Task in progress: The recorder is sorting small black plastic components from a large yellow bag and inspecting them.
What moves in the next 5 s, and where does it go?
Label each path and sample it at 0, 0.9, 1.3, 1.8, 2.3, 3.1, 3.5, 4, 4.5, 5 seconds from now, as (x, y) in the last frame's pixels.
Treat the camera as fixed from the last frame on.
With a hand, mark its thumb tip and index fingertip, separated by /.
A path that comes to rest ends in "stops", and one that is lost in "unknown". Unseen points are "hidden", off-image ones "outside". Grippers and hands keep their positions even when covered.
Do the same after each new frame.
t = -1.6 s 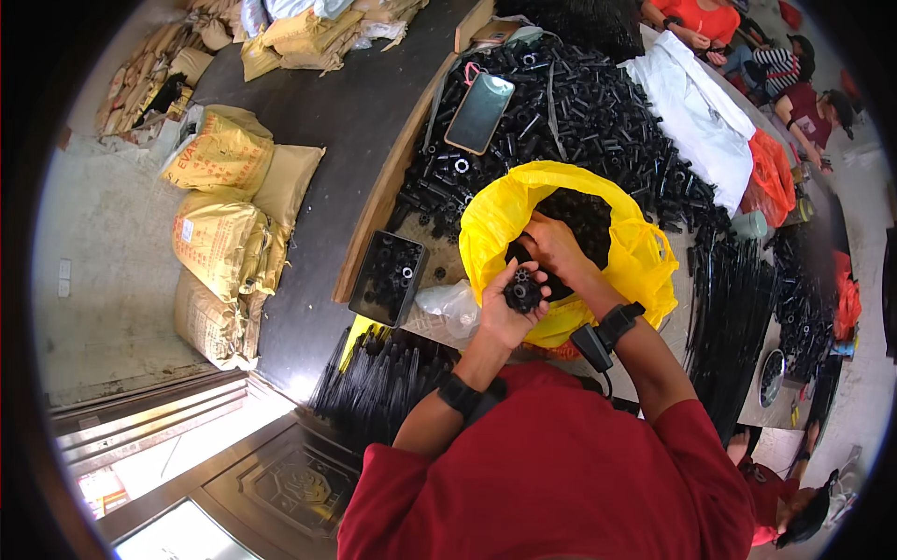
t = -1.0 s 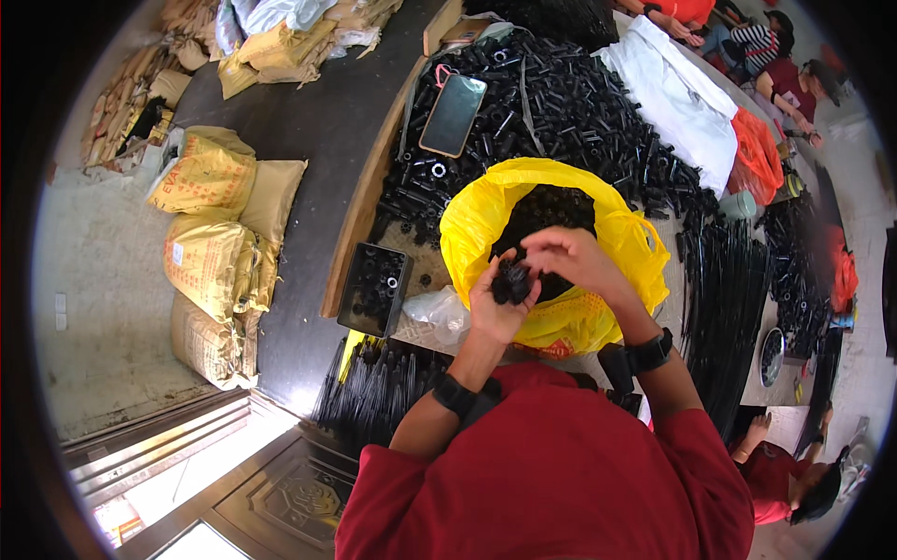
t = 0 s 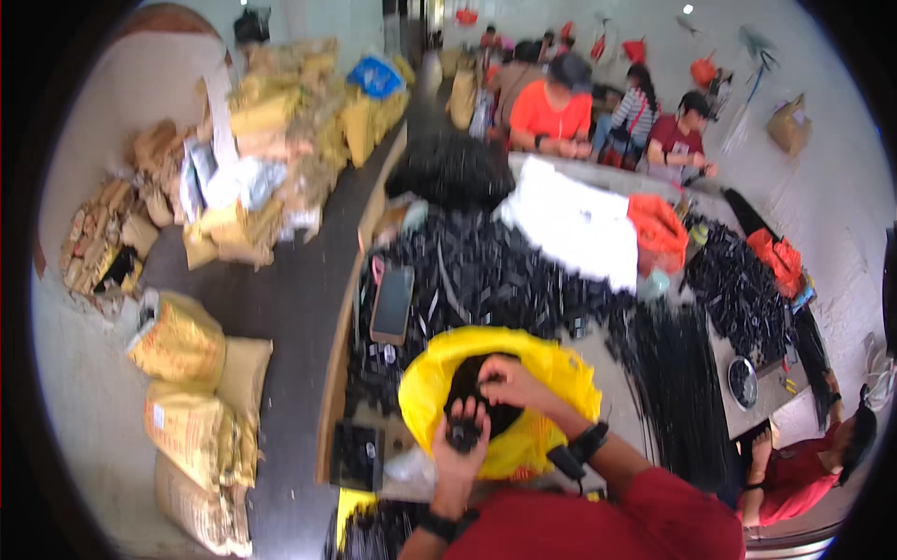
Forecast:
right hand: (484, 391)/(484, 383) (491, 379)/(485, 358) (494, 382)/(486, 367) (487, 385)/(481, 375) (486, 385)/(475, 375) (484, 363)/(481, 356) (484, 396)/(485, 391) (490, 457)/(490, 437) (472, 423)/(471, 418) (482, 387)/(476, 372)

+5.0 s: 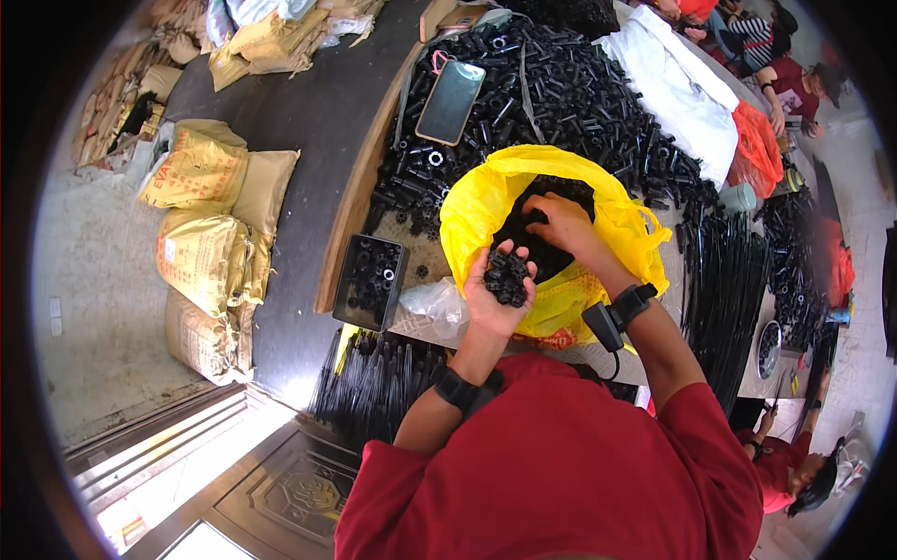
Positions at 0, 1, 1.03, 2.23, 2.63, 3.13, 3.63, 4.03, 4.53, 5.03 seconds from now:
handful of small black plastic rings: (506, 277) (449, 272) (441, 267) hidden hidden hidden hidden hidden hidden hidden
left hand: (483, 252)/(503, 244) (425, 240)/(452, 232) (411, 239)/(437, 229) (380, 200)/(395, 189) (443, 245)/(473, 240) (490, 274)/(508, 269) (484, 269)/(501, 263) (475, 267)/(493, 267) (478, 265)/(495, 262) (489, 258)/(509, 253)
right hand: (533, 228)/(530, 209) (464, 260)/(456, 250) (457, 259)/(448, 250) (525, 246)/(522, 231) (548, 213)/(547, 208) (508, 241)/(498, 228) (516, 223)/(513, 210) (497, 248)/(492, 226) (496, 247)/(496, 231) (544, 232)/(536, 220)

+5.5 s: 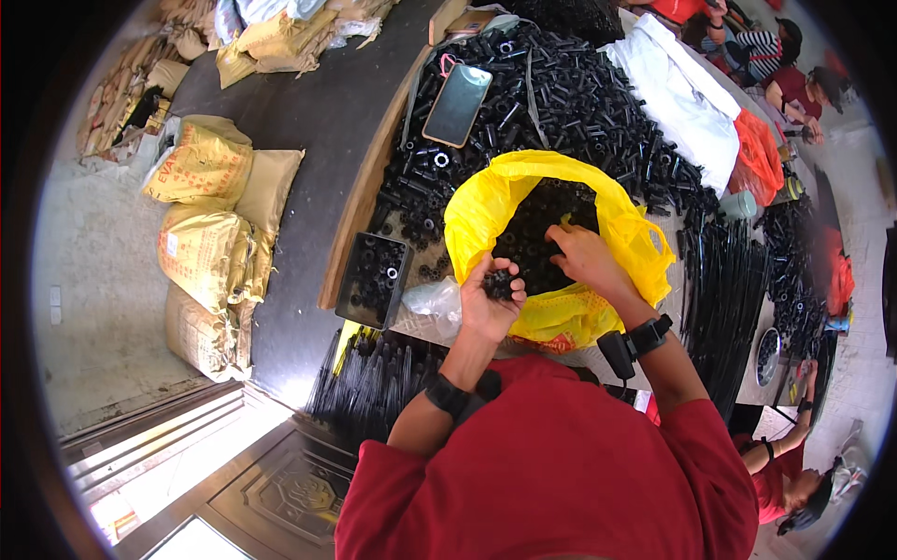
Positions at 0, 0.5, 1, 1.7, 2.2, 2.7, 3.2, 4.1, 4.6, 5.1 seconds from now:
left hand: (482, 256)/(500, 262) (478, 256)/(503, 247) (488, 258)/(505, 245) (485, 254)/(508, 245) (482, 257)/(502, 250) (478, 254)/(500, 244) (474, 255)/(494, 247) (477, 256)/(497, 246) (487, 256)/(511, 246) (479, 257)/(499, 246)
right hand: (557, 257)/(555, 238) (544, 252)/(541, 236) (535, 259)/(521, 234) (557, 233)/(554, 216) (562, 273)/(550, 259) (532, 256)/(528, 238) (537, 258)/(535, 247) (544, 249)/(534, 239) (545, 241)/(537, 231) (543, 245)/(534, 228)

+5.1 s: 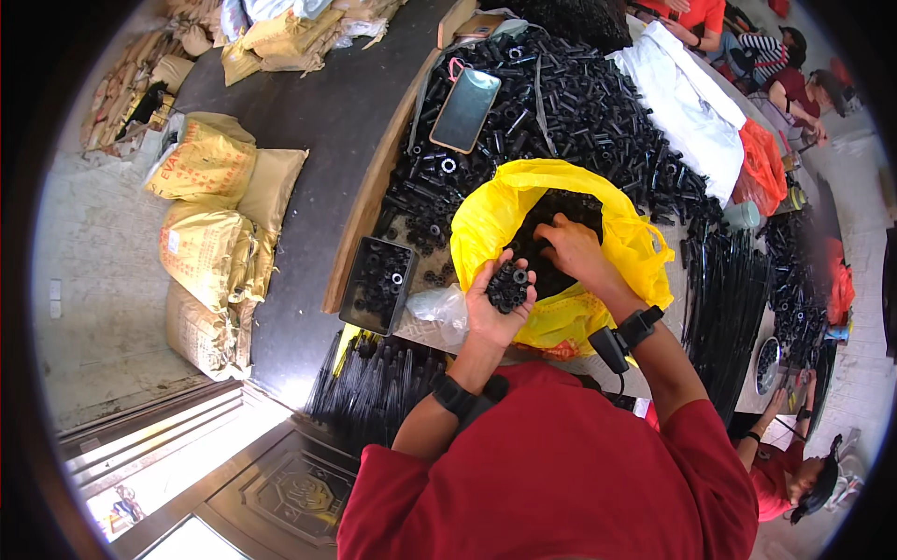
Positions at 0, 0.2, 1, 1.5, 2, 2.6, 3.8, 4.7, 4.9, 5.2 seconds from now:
yellow plastic bag: (559, 258) (559, 258) (559, 258) (559, 258) (559, 258) (559, 258) (572, 249) (576, 246) (583, 257) (599, 279)
handful of small black plastic rings: (507, 287) (512, 286) (510, 285) (509, 285) (512, 288) (485, 283) hidden hidden hidden hidden
left hand: (486, 263)/(506, 253) (489, 261)/(511, 252) (489, 261)/(508, 252) (487, 262)/(507, 251) (488, 263)/(512, 251) (463, 255)/(486, 247) (409, 195)/(416, 188) (484, 140)/(493, 128) (513, 148)/(512, 123) (552, 207)/(557, 156)
right hand: (549, 253)/(541, 235) (555, 241)/(551, 225) (552, 248)/(546, 230) (554, 248)/(548, 235) (532, 280)/(522, 265) (554, 230)/(536, 208) (574, 244)/(565, 242) (625, 272)/(620, 248) (639, 309)/(642, 273) (637, 330)/(646, 279)

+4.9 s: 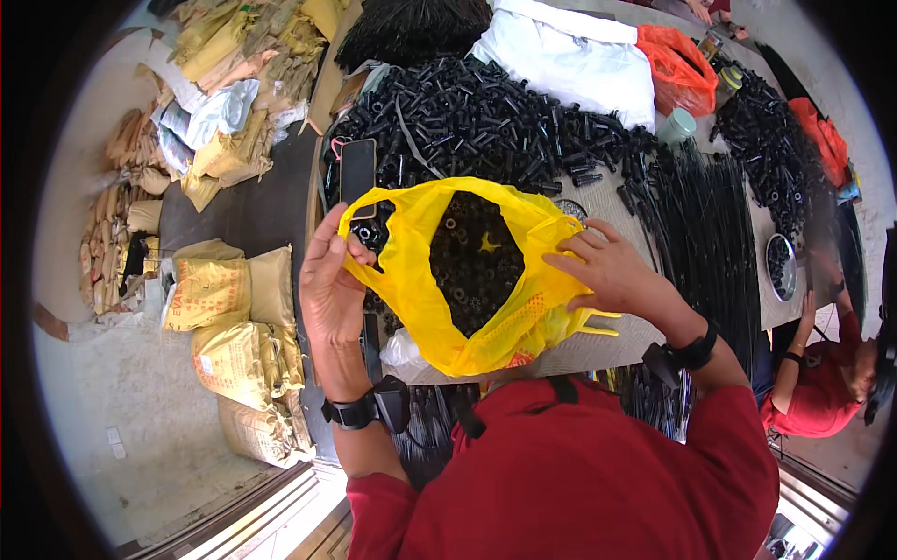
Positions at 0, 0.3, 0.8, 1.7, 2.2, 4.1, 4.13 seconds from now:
yellow plastic bag: (474, 277) (482, 297) (496, 319) (457, 289) (481, 272) stops
left hand: (337, 242)/(345, 211) (331, 300)/(331, 254) (337, 339)/(315, 288) (485, 343)/(438, 207) (521, 230)/(536, 211) (508, 304)/(513, 259) (514, 307)/(521, 262)
right hand: (568, 294)/(551, 260) (572, 315)/(563, 262) (602, 208)/(592, 190) (623, 9)/(555, 73) (574, 155)/(566, 114) (525, 320)/(505, 232) (523, 313)/(504, 233)

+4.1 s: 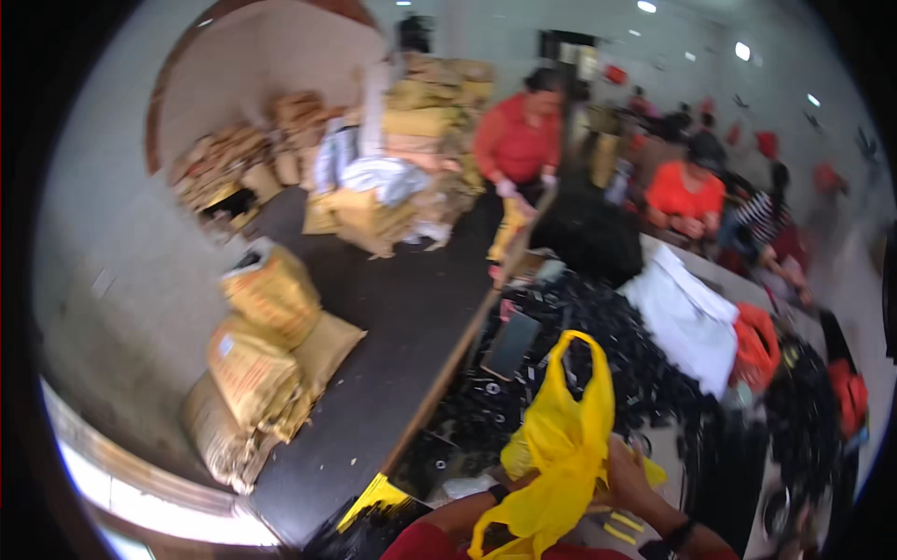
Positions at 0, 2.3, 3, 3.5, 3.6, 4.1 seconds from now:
yellow plastic bag: (563, 459) (589, 462) (599, 479) (604, 477) (600, 476) (595, 467)
left hand: (579, 494)/(603, 464) (577, 477)/(584, 461) (595, 471)/(602, 436) (594, 456)/(595, 434) (585, 467)/(585, 449) (593, 452)/(595, 442)
right hand: (587, 500)/(608, 439) (567, 458)/(555, 445) (621, 466)/(592, 465) (585, 477)/(567, 472) (593, 461)/(570, 466) (663, 424)/(663, 412)

